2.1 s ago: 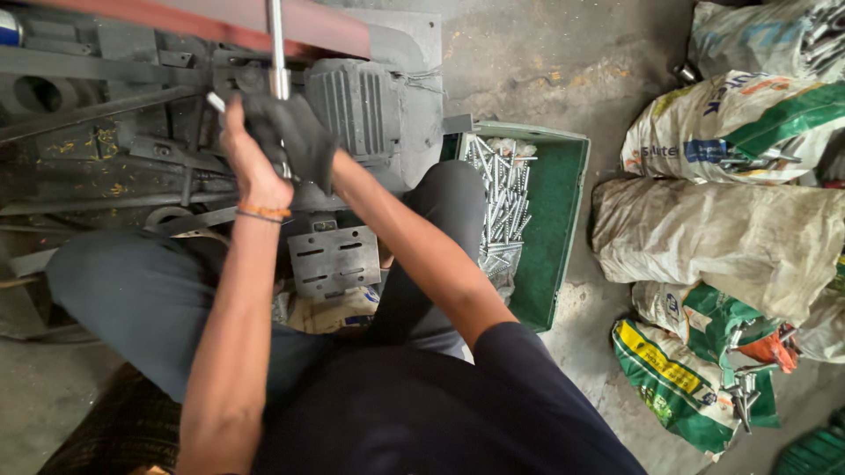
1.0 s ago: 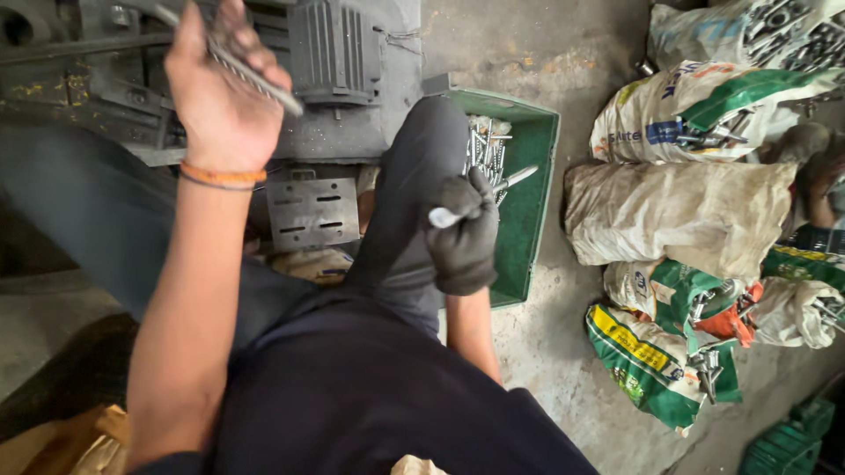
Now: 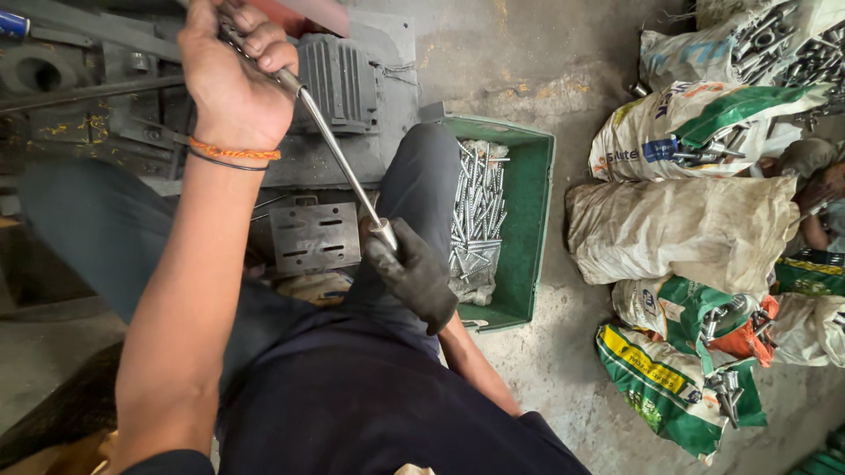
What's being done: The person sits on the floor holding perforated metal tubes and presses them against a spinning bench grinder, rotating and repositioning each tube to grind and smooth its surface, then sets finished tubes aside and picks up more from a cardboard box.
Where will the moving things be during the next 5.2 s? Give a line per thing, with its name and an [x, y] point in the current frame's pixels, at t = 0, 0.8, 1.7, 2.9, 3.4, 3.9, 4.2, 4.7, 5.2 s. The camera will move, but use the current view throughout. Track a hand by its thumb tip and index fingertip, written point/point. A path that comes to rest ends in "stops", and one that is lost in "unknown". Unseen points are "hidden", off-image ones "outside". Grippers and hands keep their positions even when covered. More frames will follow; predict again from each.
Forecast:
steel rod tool with handle: [370, 214] [300, 100] [282, 93] [275, 71] [277, 56] [271, 34] [265, 25] [262, 8] [260, 5]
perforated metal tube: [246, 49] [281, 26] [274, 24] [269, 17] [275, 13] [269, 2] [265, 0] outside outside
left hand: outside/[229, 10] [305, 105]/[321, 113] [282, 102]/[297, 109] [271, 80]/[281, 86] [273, 64]/[282, 72] [266, 41]/[278, 49] [261, 31]/[270, 40] [258, 13]/[264, 22] [257, 11]/[261, 22]
right hand: [374, 248]/[375, 231] [280, 126]/[288, 128] [252, 101]/[259, 112] [252, 79]/[255, 91] [250, 65]/[256, 72] [244, 48]/[243, 56] [236, 35]/[241, 45] [229, 32]/[231, 35] [230, 9]/[232, 20]

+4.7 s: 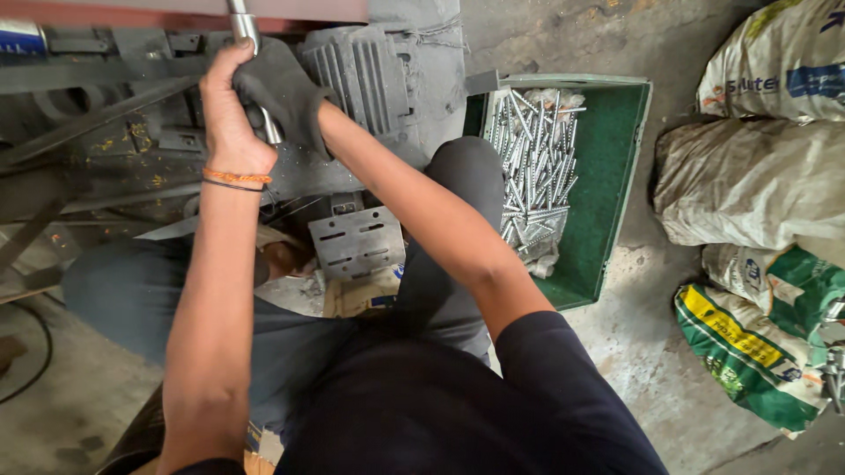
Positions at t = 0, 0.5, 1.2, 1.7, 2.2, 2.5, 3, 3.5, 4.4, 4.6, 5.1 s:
steel rod tool with handle: [246, 32] [242, 30] [249, 42] [241, 33] [241, 35] [242, 30] [245, 28] [240, 33] [263, 113] [272, 135] [280, 146]
perforated metal tube: [239, 5] outside outside outside outside outside outside outside [240, 29] [249, 49] [258, 60]
left hand: [240, 45]/[252, 49] [238, 43]/[249, 48] [246, 58]/[253, 61] [239, 48]/[249, 49] [238, 49]/[251, 53] [239, 43]/[253, 49] [238, 42]/[254, 48] [234, 45]/[248, 50] [253, 123]/[268, 123] [261, 145]/[275, 142] [269, 157]/[284, 154]
right hand: [214, 73]/[218, 74] [206, 50]/[213, 58] [213, 58]/[224, 66] [203, 48]/[221, 52] [205, 54]/[216, 59] [212, 46]/[218, 53] [211, 47]/[218, 55] [198, 45]/[210, 55] [231, 138]/[246, 145] [245, 151]/[255, 164] [258, 185]/[263, 188]

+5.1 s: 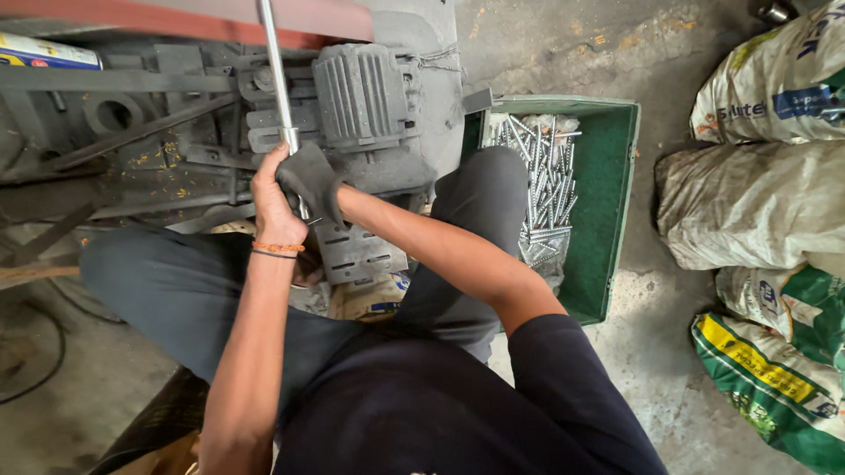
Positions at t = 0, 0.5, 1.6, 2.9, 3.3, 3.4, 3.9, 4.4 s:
steel rod tool with handle: [291, 139] [280, 134] [484, 341] [497, 65] [505, 61] [498, 62] [486, 57] [492, 53]
perforated metal tube: [276, 62] [261, 77] hidden hidden hidden hidden hidden hidden
left hand: [279, 146]/[293, 146] [271, 134]/[287, 132] [368, 260]/[380, 232] outside outside outside outside outside
right hand: [269, 173]/[273, 177] [259, 164]/[265, 163] [456, 337]/[460, 319] [435, 3]/[460, 35] [452, 10]/[475, 42] [448, 15]/[471, 46] [447, 19]/[467, 49] [458, 21]/[474, 51]

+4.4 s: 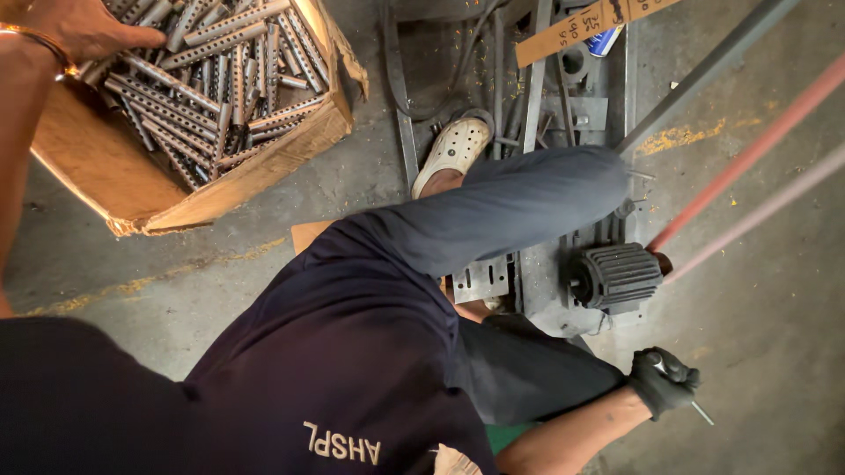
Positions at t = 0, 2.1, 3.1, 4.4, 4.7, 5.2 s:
steel rod tool with handle: [680, 389] [676, 386] [576, 321] [656, 270] [646, 259] [639, 264]
bundle of perforated metal tubes: hidden hidden [698, 173] [633, 209] [643, 216] [653, 207]
perforated metal tube: hidden hidden hidden [712, 254] [698, 246] [688, 251]
right hand: [697, 365]/[682, 378] [707, 368]/[689, 381] [563, 357]/[540, 334] [647, 256]/[637, 262] [635, 250]/[630, 252] [629, 256]/[627, 259]

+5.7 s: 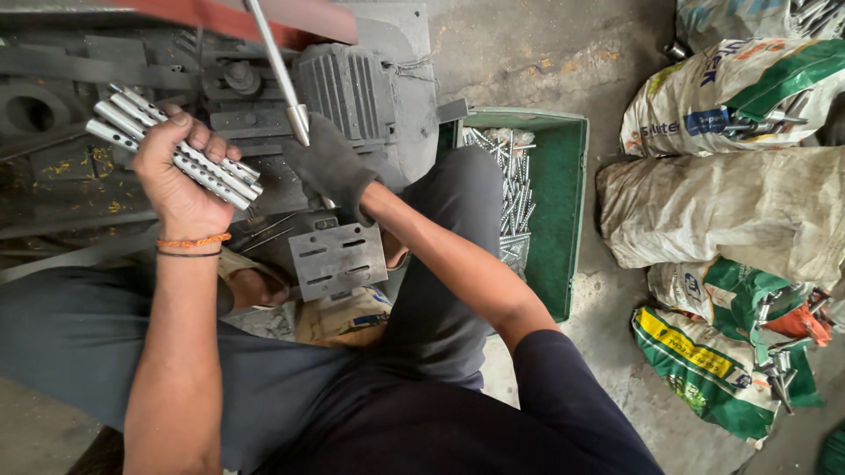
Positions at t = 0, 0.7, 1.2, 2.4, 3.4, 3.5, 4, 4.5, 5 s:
steel rod tool with handle: [300, 121] [299, 120] [292, 114] [278, 67] [258, 41] [256, 36] [253, 23] [257, 22] [261, 22]
perforated metal tube: [272, 49] [272, 47] [268, 46] [258, 11] outside outside outside outside outside
right hand: [284, 145]/[295, 140] [284, 143]/[295, 142] [278, 138]/[291, 143] [259, 91]/[275, 101] [230, 61]/[242, 75] [229, 56]/[237, 74] [222, 40]/[241, 64] [225, 45]/[248, 64] [234, 48]/[249, 65]

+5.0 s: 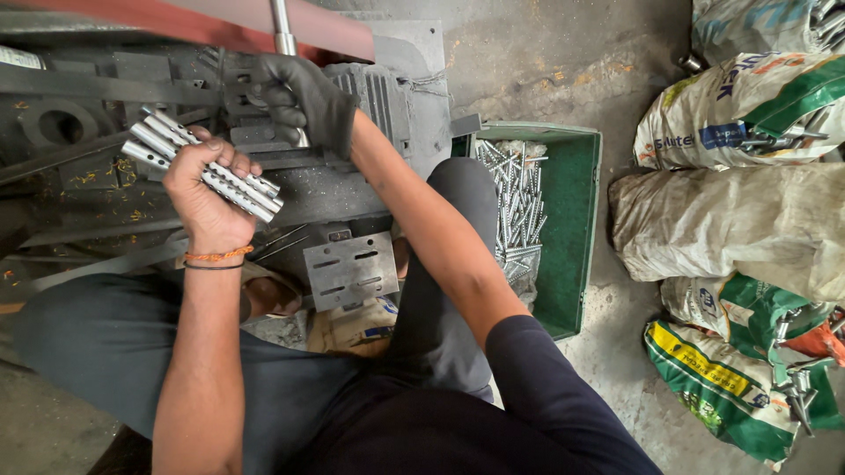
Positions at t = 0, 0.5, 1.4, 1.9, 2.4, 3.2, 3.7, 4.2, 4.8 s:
steel rod tool with handle: [285, 46] [287, 100] [404, 236] [381, 257] [352, 219] [317, 142] [316, 138] [309, 125] [296, 75]
bundle of perforated metal tubes: [203, 165] [150, 136] [136, 207] [189, 219] [281, 215] [222, 188] [222, 185] [215, 183] [213, 178]
perforated metal tube: [280, 13] [251, 61] hidden hidden hidden hidden hidden hidden hidden
perforated metal tube: hidden hidden [154, 142] [196, 167] [296, 138] [291, 64] [290, 63] [287, 59] [284, 42]
left hand: [212, 145]/[206, 139] [204, 140]/[149, 125] [75, 163]/[117, 185] [120, 160]/[173, 180] [294, 179]/[310, 180] [234, 156]/[235, 154] [234, 155]/[234, 154] [228, 153]/[226, 151] [228, 149]/[226, 147]
right hand: [258, 70]/[272, 87] [264, 134]/[275, 119] [429, 270]/[419, 277] [389, 280]/[389, 273] [333, 238]/[336, 237] [298, 160]/[311, 167] [299, 160]/[313, 164] [291, 147]/[305, 156] [273, 98]/[288, 110]

